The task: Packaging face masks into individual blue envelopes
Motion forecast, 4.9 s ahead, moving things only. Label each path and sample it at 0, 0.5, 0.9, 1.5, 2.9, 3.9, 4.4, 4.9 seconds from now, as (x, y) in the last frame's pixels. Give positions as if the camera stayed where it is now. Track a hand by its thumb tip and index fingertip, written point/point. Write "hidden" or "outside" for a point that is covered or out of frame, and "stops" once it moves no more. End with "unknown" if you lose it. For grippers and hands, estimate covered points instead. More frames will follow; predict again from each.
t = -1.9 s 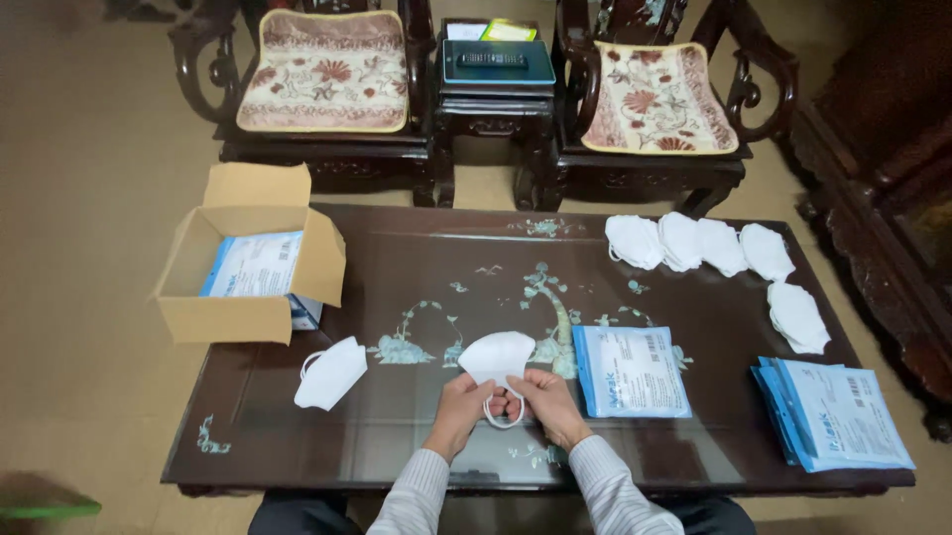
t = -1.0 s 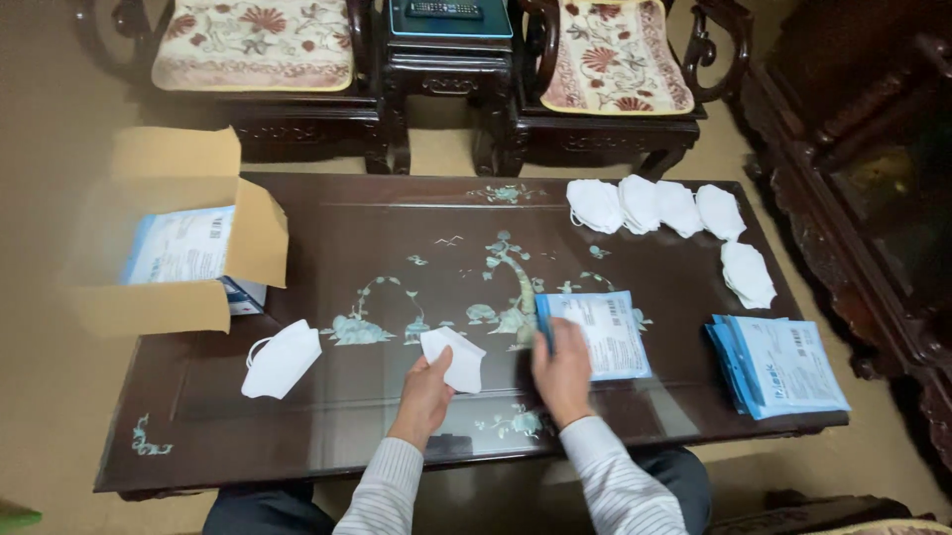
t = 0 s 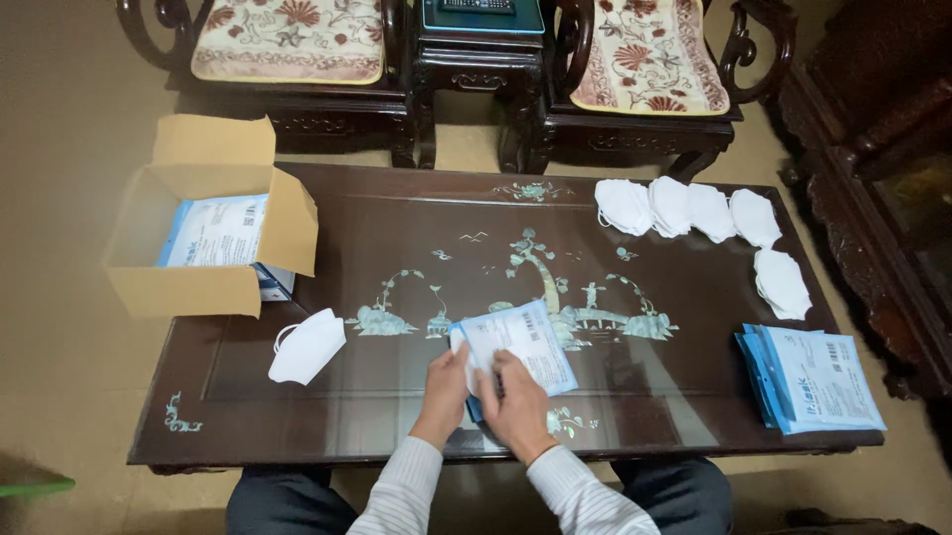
blue and white mask envelope: (513, 357) (506, 356) (510, 353) (512, 354) (631, 341) stops
white folded face mask: (308, 346) (308, 346) (308, 346) (308, 346) (308, 346) (411, 339) (494, 339) (485, 329)
left hand: (464, 341)/(472, 360) (503, 338)/(504, 340) (507, 344)/(497, 347) (492, 348)/(496, 347) (385, 346)/(381, 336) (395, 354)/(391, 352) (475, 338)/(479, 343) (483, 348)/(484, 349)
right hand: (490, 371)/(499, 355) (510, 356)/(526, 320) (506, 362)/(515, 324) (505, 365)/(512, 327) (620, 344)/(633, 318) (615, 346)/(636, 322) (506, 342)/(512, 339) (498, 347)/(499, 353)

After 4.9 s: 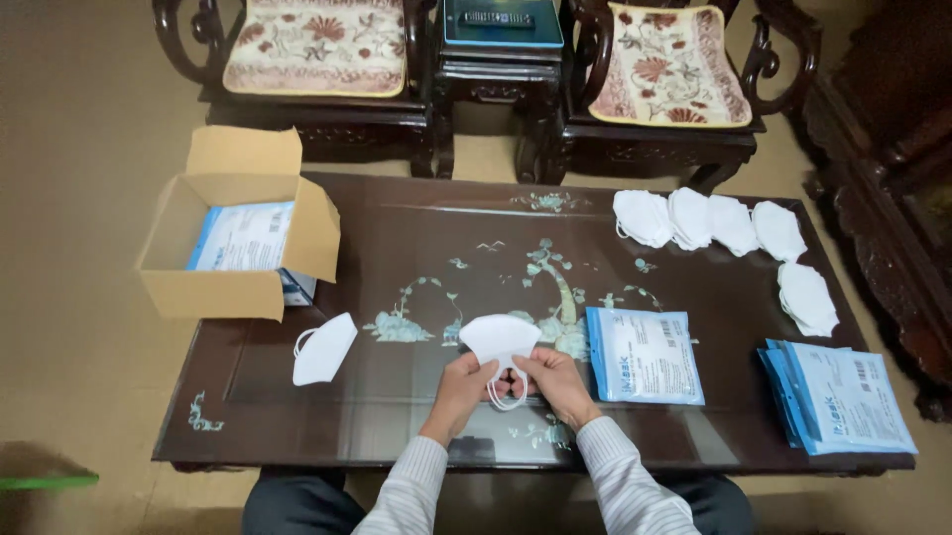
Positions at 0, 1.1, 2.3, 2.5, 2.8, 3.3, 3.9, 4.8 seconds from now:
blue and white mask envelope: (644, 357) (646, 355) (525, 364) (526, 367) (530, 365) (532, 363) (533, 364) (654, 355)
white folded face mask: (500, 339) (501, 361) (487, 367) hidden hidden hidden hidden hidden
left hand: (498, 359)/(498, 360) (500, 351)/(496, 349) (468, 332)/(501, 351) (501, 336)/(519, 356) (526, 360)/(518, 360) (512, 357)/(511, 364) (489, 356)/(474, 355) (356, 351)/(344, 342)
right hand: (513, 358)/(513, 364) (585, 345)/(601, 332) (530, 366)/(545, 332) (531, 367)/(546, 331) (529, 370)/(542, 334) (528, 372)/(538, 332) (522, 371)/(536, 334) (650, 358)/(658, 331)

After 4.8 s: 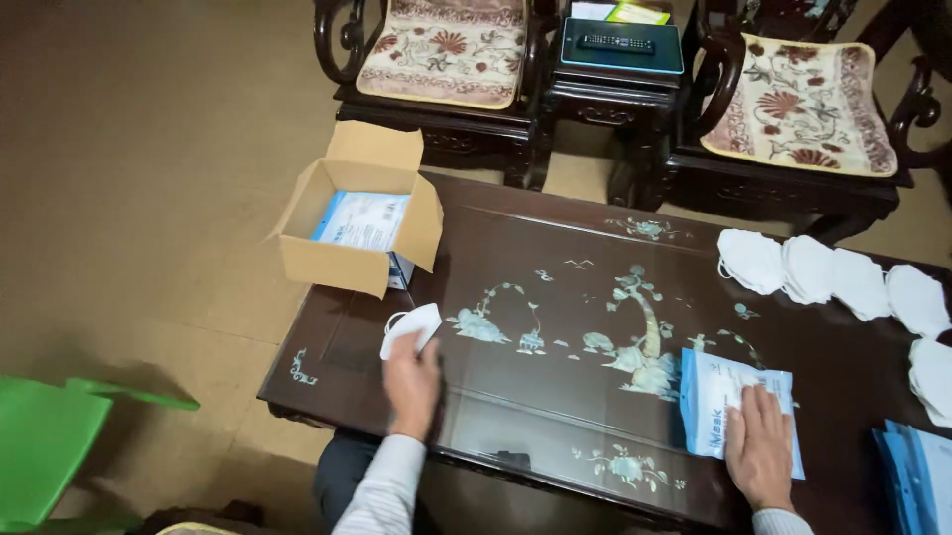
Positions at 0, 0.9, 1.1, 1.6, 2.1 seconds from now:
white folded face mask: (412, 330) (495, 354) (569, 375) (575, 364) (577, 363)
left hand: (435, 343)/(426, 332) (480, 362)/(475, 356) (548, 375)/(547, 366) (568, 376)/(565, 380) (571, 385)/(573, 380)
right hand: (734, 414)/(747, 388) (729, 421)/(763, 394) (719, 415)/(755, 392) (582, 374)/(578, 384) (587, 383)/(582, 389)

